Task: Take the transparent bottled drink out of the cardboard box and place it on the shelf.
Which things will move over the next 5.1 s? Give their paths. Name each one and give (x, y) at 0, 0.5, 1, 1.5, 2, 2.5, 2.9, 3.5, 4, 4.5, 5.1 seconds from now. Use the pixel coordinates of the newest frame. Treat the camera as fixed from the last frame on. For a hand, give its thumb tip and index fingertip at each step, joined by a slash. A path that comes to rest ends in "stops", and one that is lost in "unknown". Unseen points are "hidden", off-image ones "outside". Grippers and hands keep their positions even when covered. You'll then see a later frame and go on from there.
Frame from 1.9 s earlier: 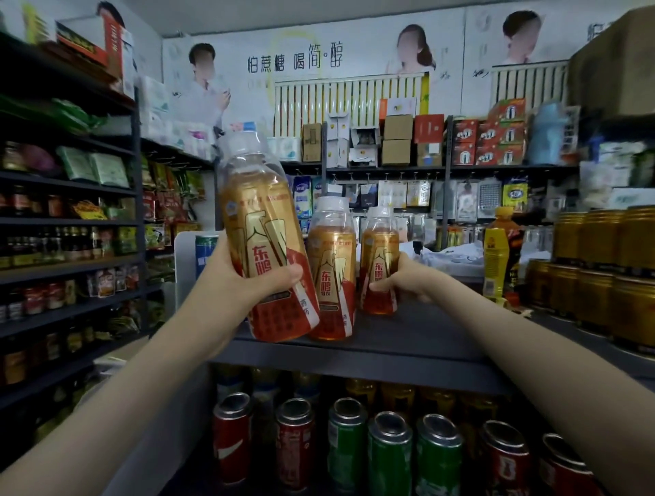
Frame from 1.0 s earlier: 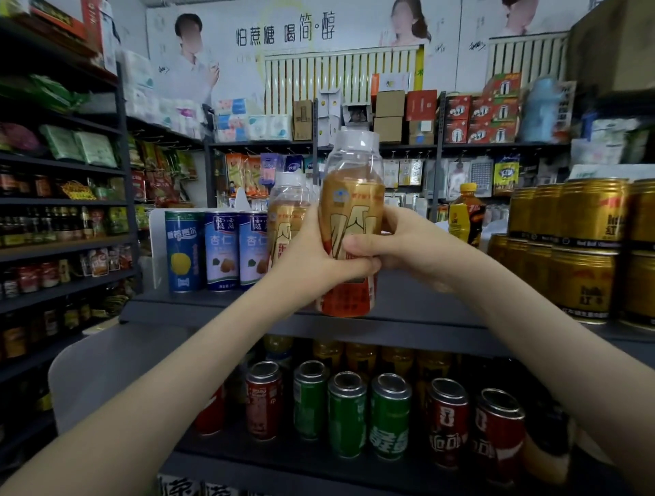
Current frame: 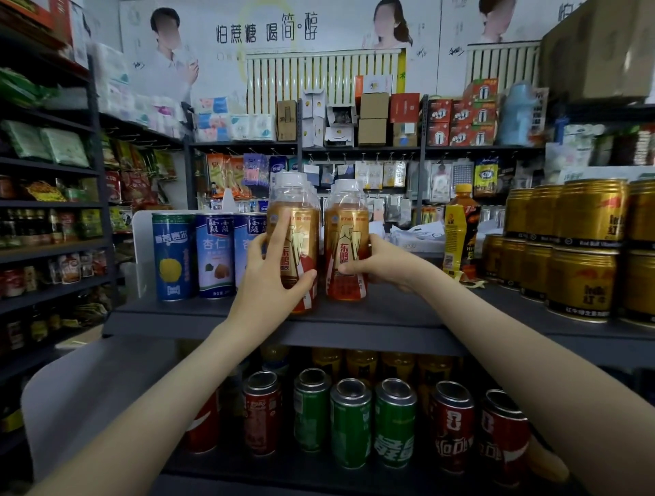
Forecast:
left hand: (314, 267)/(282, 205) (314, 267)/(284, 205) (306, 287)/(283, 240) outside unknown
right hand: (336, 270)/(346, 248) (336, 266)/(341, 249) (343, 271)/(354, 230) outside outside outside outside outside outside outside outside

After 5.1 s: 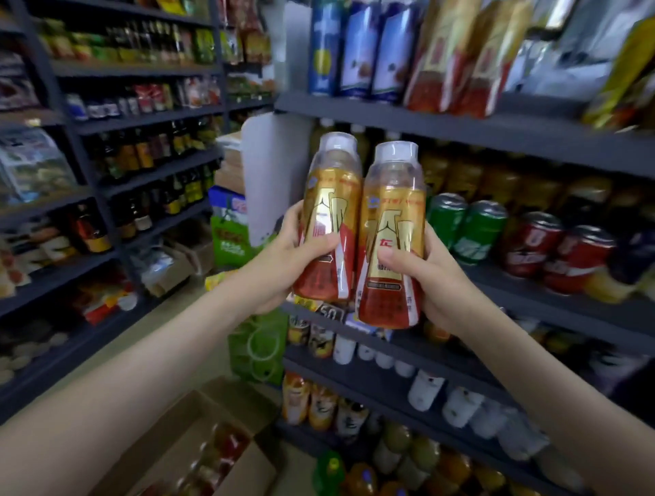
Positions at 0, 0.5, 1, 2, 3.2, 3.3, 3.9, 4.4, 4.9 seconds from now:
clear gold-and-red drink bottle: (392, 235) (574, 30) (497, 51) (489, 53) (482, 68) stops
clear gold-and-red drink bottle: (330, 218) (390, 66) (395, 30) (471, 9) (638, 47) (602, 58) (521, 64) (525, 60) (529, 56)
left hand: (338, 238)/(321, 203) (401, 85)/(370, 42) (410, 48)/(379, 7) (490, 33)/outside (568, 8)/outside (559, 15)/outside (521, 59)/(546, 6) (505, 87)/(544, 15) (506, 87)/(533, 37)
right hand: (371, 257)/(381, 221) (547, 56)/(569, 25) (481, 63)/(498, 42) (485, 69)/(515, 54) (620, 52)/(636, 32) (584, 63)/(602, 44) (509, 75)/(543, 49) (511, 95)/(538, 14) (533, 98)/(576, 28)

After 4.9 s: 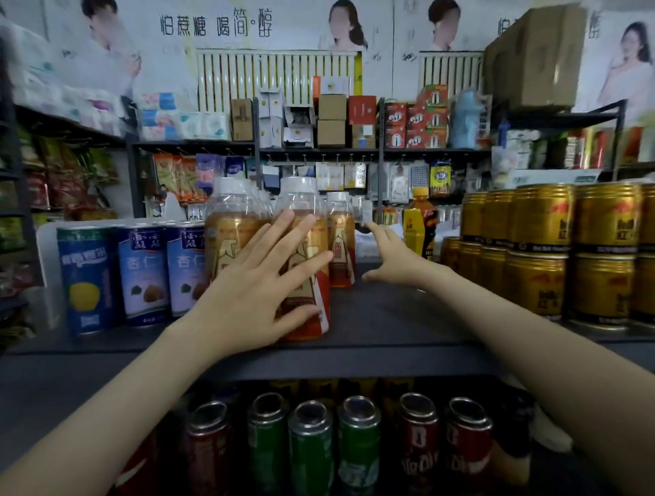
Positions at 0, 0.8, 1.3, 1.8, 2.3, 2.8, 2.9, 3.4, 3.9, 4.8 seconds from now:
clear gold-and-red drink bottle: hidden hidden outside outside outside outside outside outside outside (522, 295)
clear gold-and-red drink bottle: hidden hidden hidden hidden hidden hidden hidden outside outside (319, 318)
left hand: (319, 300)/(327, 248) outside unknown
right hand: (357, 276)/(367, 217) outside unknown

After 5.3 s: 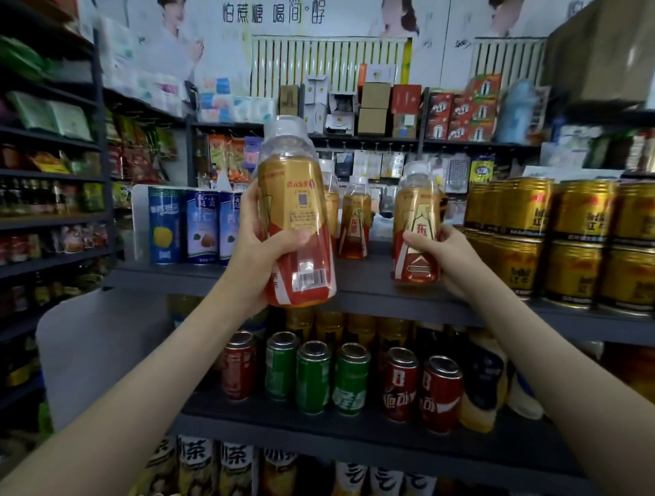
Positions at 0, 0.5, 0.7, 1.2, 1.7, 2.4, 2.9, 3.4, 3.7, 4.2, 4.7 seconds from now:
clear gold-and-red drink bottle: (418, 224) (416, 230) (414, 229) (397, 227) (380, 223) (355, 219) (356, 201) (356, 201) (356, 201) (356, 201) hidden
clear gold-and-red drink bottle: (295, 213) (302, 206) (301, 206) (299, 220) (277, 204) (269, 201) (313, 209) (382, 209) (392, 205) (385, 215) (360, 223)
left hand: (310, 239)/(279, 182) (322, 229)/(279, 176) (324, 230)/(273, 173) (316, 242)/(279, 186) (292, 224)/(261, 174) (282, 219)/(252, 171) (334, 231)/(294, 173) (402, 234)/(368, 170) (407, 241)/(370, 201) (335, 223)/(319, 177) (324, 237)/(322, 195)
right hand: (400, 238)/(416, 227) (409, 253)/(407, 224) (389, 245)/(421, 210) (371, 248)/(415, 214) (366, 245)/(377, 223) (346, 236)/(354, 225) (337, 181)/(347, 162) (374, 220)/(372, 211) (392, 215)/(380, 205) (369, 230)/(374, 215) (344, 244)/(355, 223)

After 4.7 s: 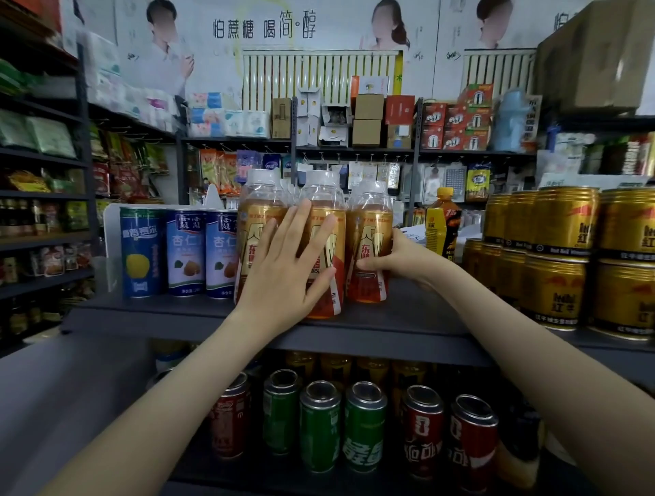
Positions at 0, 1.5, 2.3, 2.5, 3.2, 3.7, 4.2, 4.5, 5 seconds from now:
right hand: (353, 267)/(363, 242) outside outside outside outside outside outside outside outside

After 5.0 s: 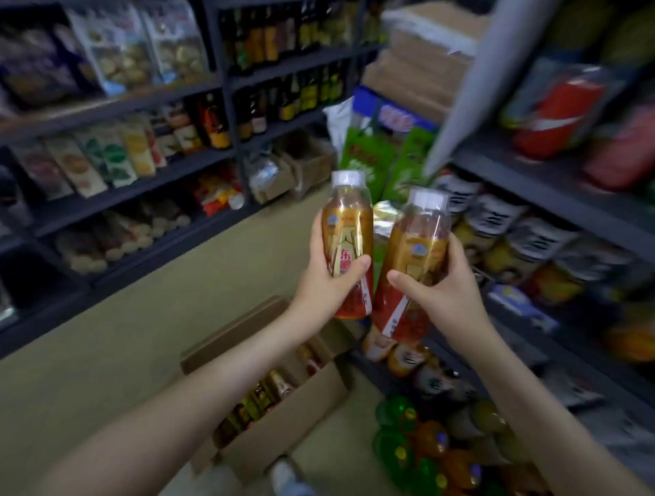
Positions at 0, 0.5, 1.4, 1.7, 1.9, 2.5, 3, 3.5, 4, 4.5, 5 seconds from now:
clear gold-and-red drink bottle: (348, 245) outside outside outside hidden hidden hidden outside outside outside hidden
left hand: (370, 258)/(326, 208) outside unknown

